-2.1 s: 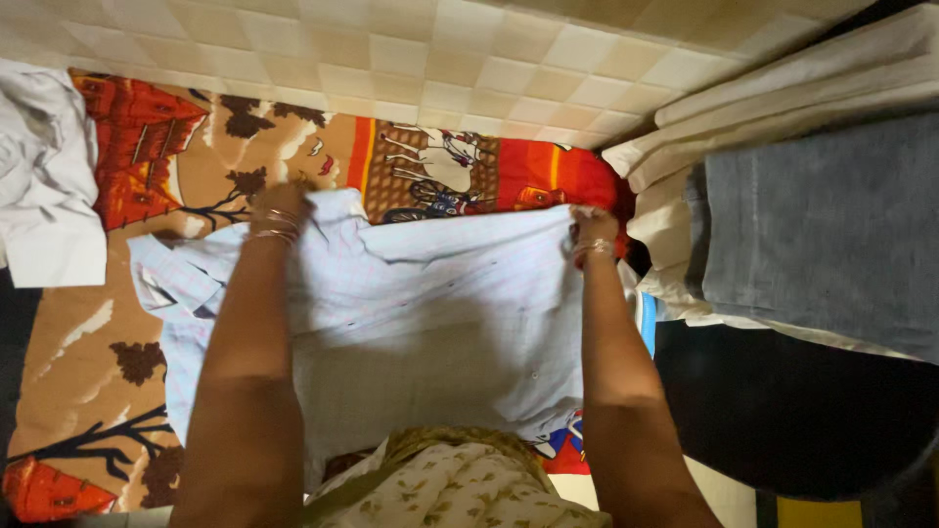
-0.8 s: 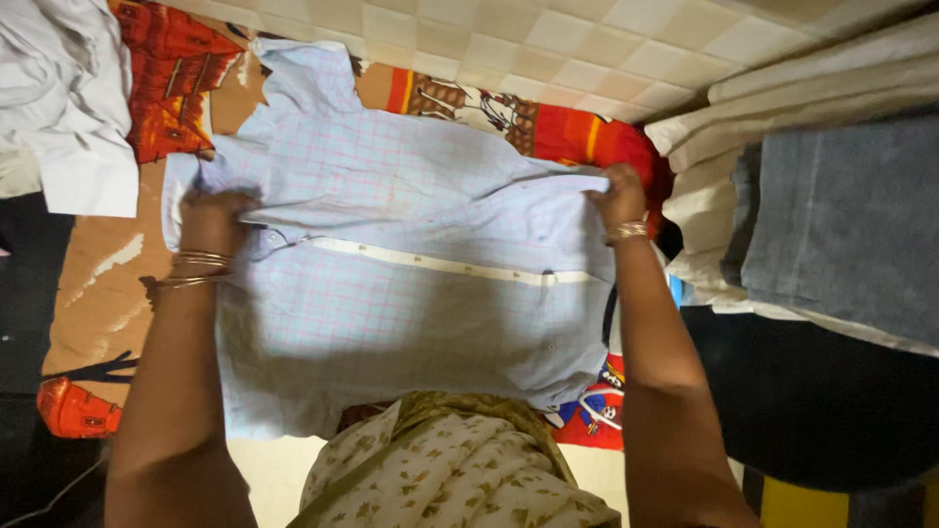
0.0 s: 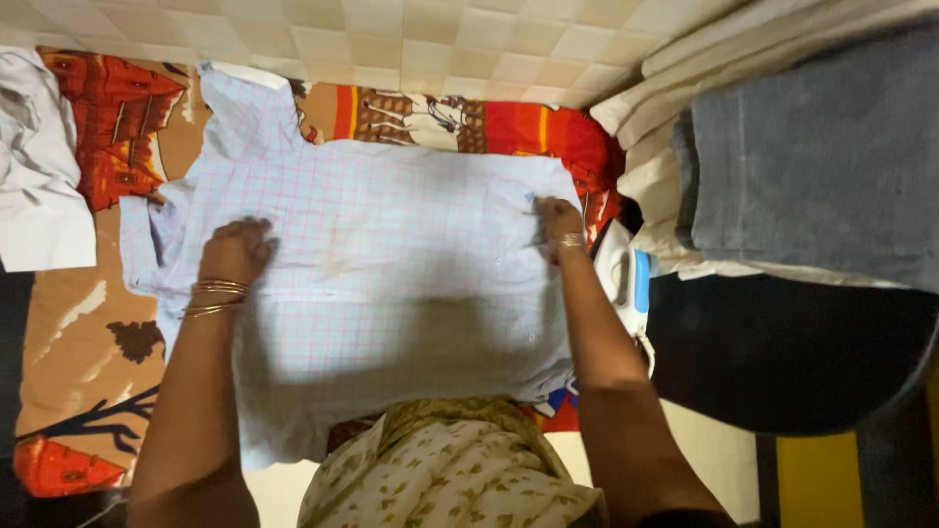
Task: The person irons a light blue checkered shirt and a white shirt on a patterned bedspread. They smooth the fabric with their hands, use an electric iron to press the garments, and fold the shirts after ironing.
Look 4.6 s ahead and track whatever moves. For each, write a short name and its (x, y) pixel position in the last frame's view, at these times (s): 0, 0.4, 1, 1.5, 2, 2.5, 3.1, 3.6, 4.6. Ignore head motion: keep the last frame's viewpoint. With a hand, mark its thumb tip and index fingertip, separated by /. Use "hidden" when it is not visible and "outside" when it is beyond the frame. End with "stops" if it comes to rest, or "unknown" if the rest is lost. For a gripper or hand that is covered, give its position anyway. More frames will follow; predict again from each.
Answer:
white and blue electric iron: (625, 279) (625, 279) (625, 279) (625, 279) (587, 298) (367, 257) (485, 208) (361, 214) (515, 205)
left hand: (272, 244)/(267, 228) (302, 232)/(289, 204) (352, 242)/(314, 198) (305, 274)/(263, 245) (339, 301)/(305, 266) stops
right hand: (543, 208)/(547, 210) (553, 163)/(561, 173) (457, 215)/(477, 188) (556, 273)/(589, 246) (599, 306)/(627, 264) (414, 255)/(381, 226) (511, 209)/(497, 171) (406, 217)/(375, 191) (543, 212)/(526, 175)

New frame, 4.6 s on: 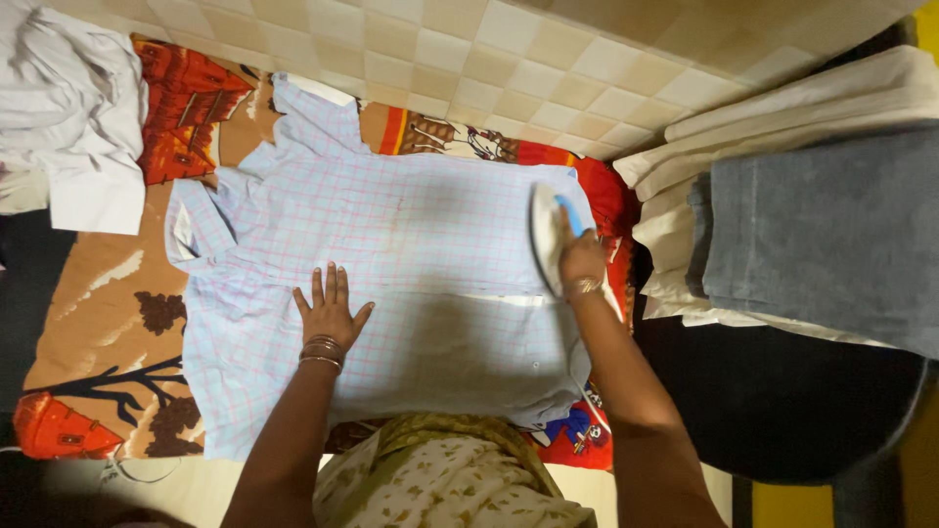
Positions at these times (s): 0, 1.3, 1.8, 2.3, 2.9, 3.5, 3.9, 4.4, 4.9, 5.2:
white and blue electric iron: (555, 235) (570, 308) (459, 342) (547, 322) (584, 330) (623, 299) (596, 283) (593, 296) stops
left hand: (373, 305)/(340, 268) (372, 311)/(341, 275) (367, 340)/(342, 304) (359, 348)/(331, 313) (365, 347)/(338, 312) (348, 371)/(318, 342) (294, 393)/(215, 395) (262, 403)/(244, 404) (206, 410)/(194, 407) (294, 357)/(301, 344)
right hand: (575, 244)/(563, 207) (588, 324)/(584, 287) (492, 363)/(468, 331) (566, 335)/(557, 299) (600, 341)/(606, 306) (640, 318)/(651, 279) (612, 298)/(619, 260) (490, 371)/(492, 334) (501, 390)/(487, 377) (511, 394)/(495, 382)

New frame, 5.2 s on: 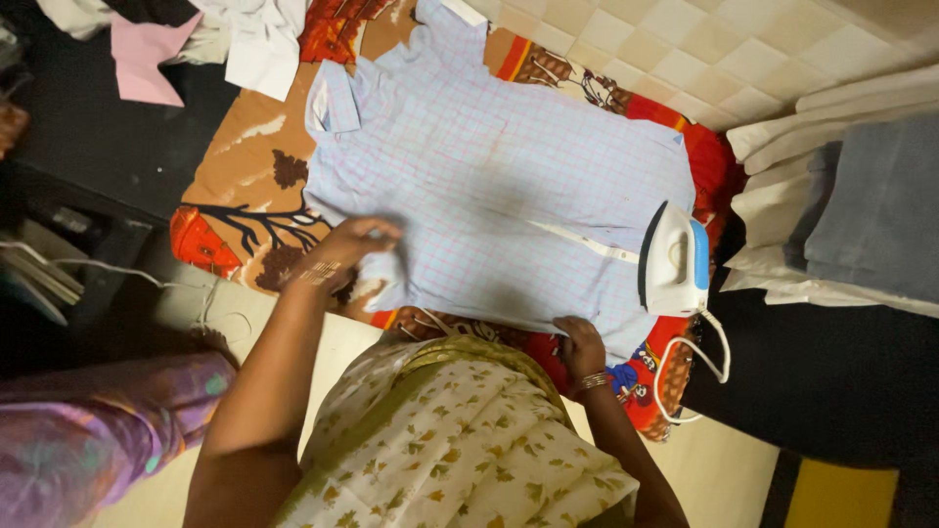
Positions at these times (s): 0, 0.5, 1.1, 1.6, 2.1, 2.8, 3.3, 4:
white and blue electric iron: (675, 261) (675, 261) (674, 262) (626, 263) (438, 234) (457, 193) (462, 180) (459, 189)
left hand: (390, 246)/(397, 237) (386, 205)/(352, 176) (412, 245)/(399, 208) (424, 265)/(403, 221) (424, 272)/(375, 219) stops
right hand: (570, 337)/(557, 322) (594, 357)/(597, 334) (678, 277)/(708, 263) (630, 282)/(662, 244) (456, 246)/(443, 215) (478, 203)/(454, 166) (482, 185)/(462, 150) (482, 198)/(457, 168)

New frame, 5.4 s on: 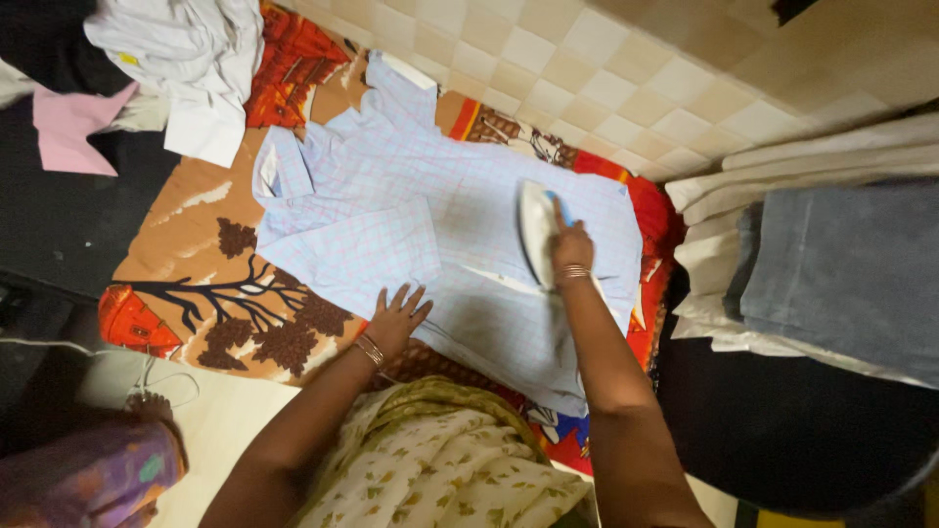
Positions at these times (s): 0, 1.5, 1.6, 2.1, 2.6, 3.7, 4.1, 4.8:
light blue checkered shirt: (458, 246) (467, 289) (471, 297) (482, 302) (498, 305) (465, 292) stops
white and blue electric iron: (541, 230) (571, 272) (581, 273) (537, 254) (592, 291) (585, 273) stops
left hand: (416, 341)/(430, 301) (385, 313)/(380, 298) (388, 348)/(379, 330) (468, 344)/(466, 293) (443, 319)/(445, 307) (383, 288)/(374, 291) (384, 304)/(368, 311) (393, 297)/(387, 280)
right hand: (563, 237)/(559, 198) (587, 278)/(595, 237) (595, 278)/(608, 239) (556, 269)/(567, 227) (599, 298)/(614, 260) (500, 271)/(513, 267) (495, 241)/(498, 230) (511, 209)/(519, 198)

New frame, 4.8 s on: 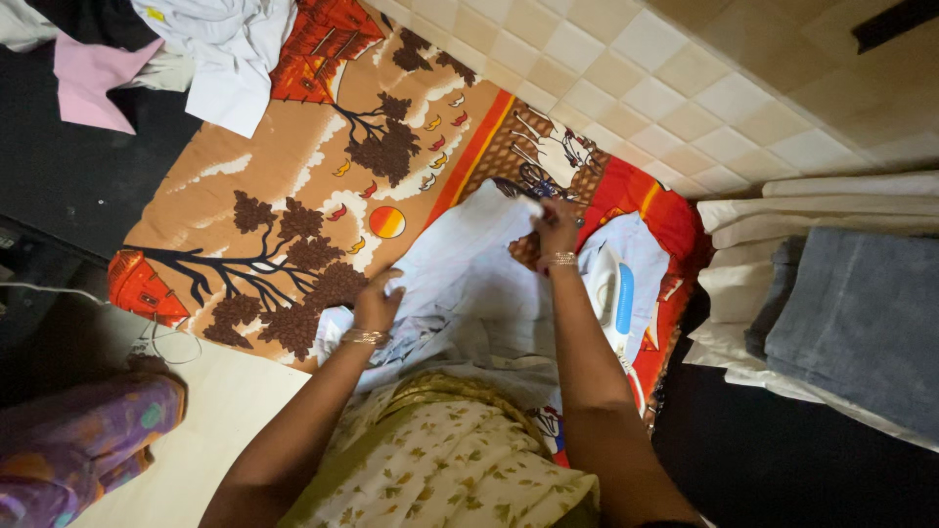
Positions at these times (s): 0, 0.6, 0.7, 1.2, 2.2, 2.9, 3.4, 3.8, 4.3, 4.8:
light blue checkered shirt: (484, 301) (481, 311) (482, 311) (492, 323) stops
white and blue electric iron: (609, 299) (609, 299) (609, 299) (609, 299) (624, 299) (502, 242) (483, 270) (478, 238) (486, 228) (507, 246)
left hand: (404, 292)/(399, 273) (389, 293)/(397, 281) (395, 291)/(400, 279) (463, 352)/(471, 310) (468, 355)/(494, 333) (454, 357)/(466, 318) stops
right hand: (534, 216)/(544, 206) (522, 318)/(534, 306) (521, 316)/(528, 299) (465, 274)/(472, 241) (623, 299)/(668, 279) (511, 249)/(509, 208) (497, 272)/(489, 232) (492, 239)/(487, 198) (495, 230)/(495, 188) (520, 248)/(522, 211)

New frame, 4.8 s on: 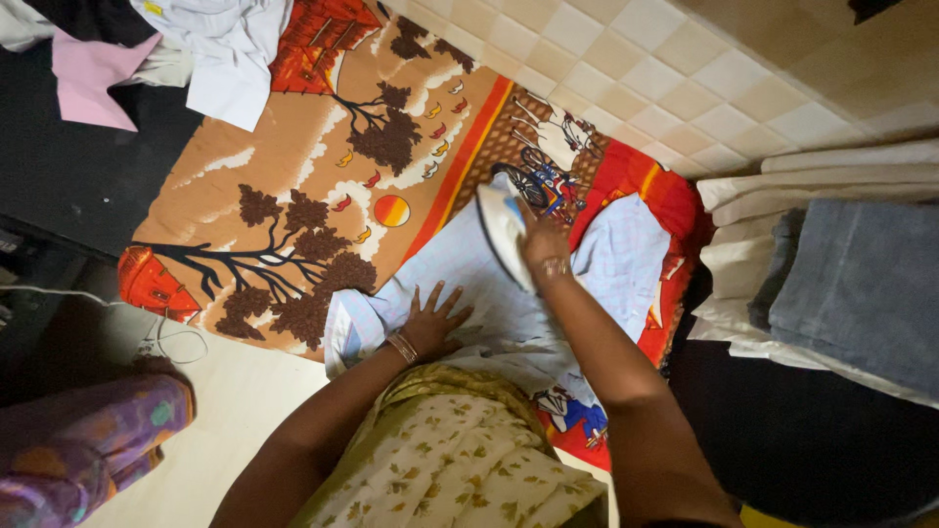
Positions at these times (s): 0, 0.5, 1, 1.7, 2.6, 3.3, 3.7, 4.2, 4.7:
light blue checkered shirt: (491, 311) (491, 311) (491, 311) (487, 312) (392, 263) (457, 302) (468, 286) (446, 295) (449, 292)
white and blue electric iron: (506, 233) (524, 227) (573, 182) stops
left hand: (459, 347)/(470, 308) (460, 347)/(472, 308) (460, 346)/(472, 306) (395, 312)/(385, 277) (228, 135)/(209, 132) (435, 265)/(460, 256) (409, 246)/(415, 230) (427, 227)/(425, 212) (355, 231)/(356, 221)
right hand: (520, 235)/(521, 197) (540, 227)/(548, 188) (567, 178)/(596, 144) (495, 275)/(497, 257) (483, 322)/(492, 311) (457, 285)/(474, 243) (572, 246)/(576, 241) (450, 265)/(457, 250) (570, 266)/(574, 258)

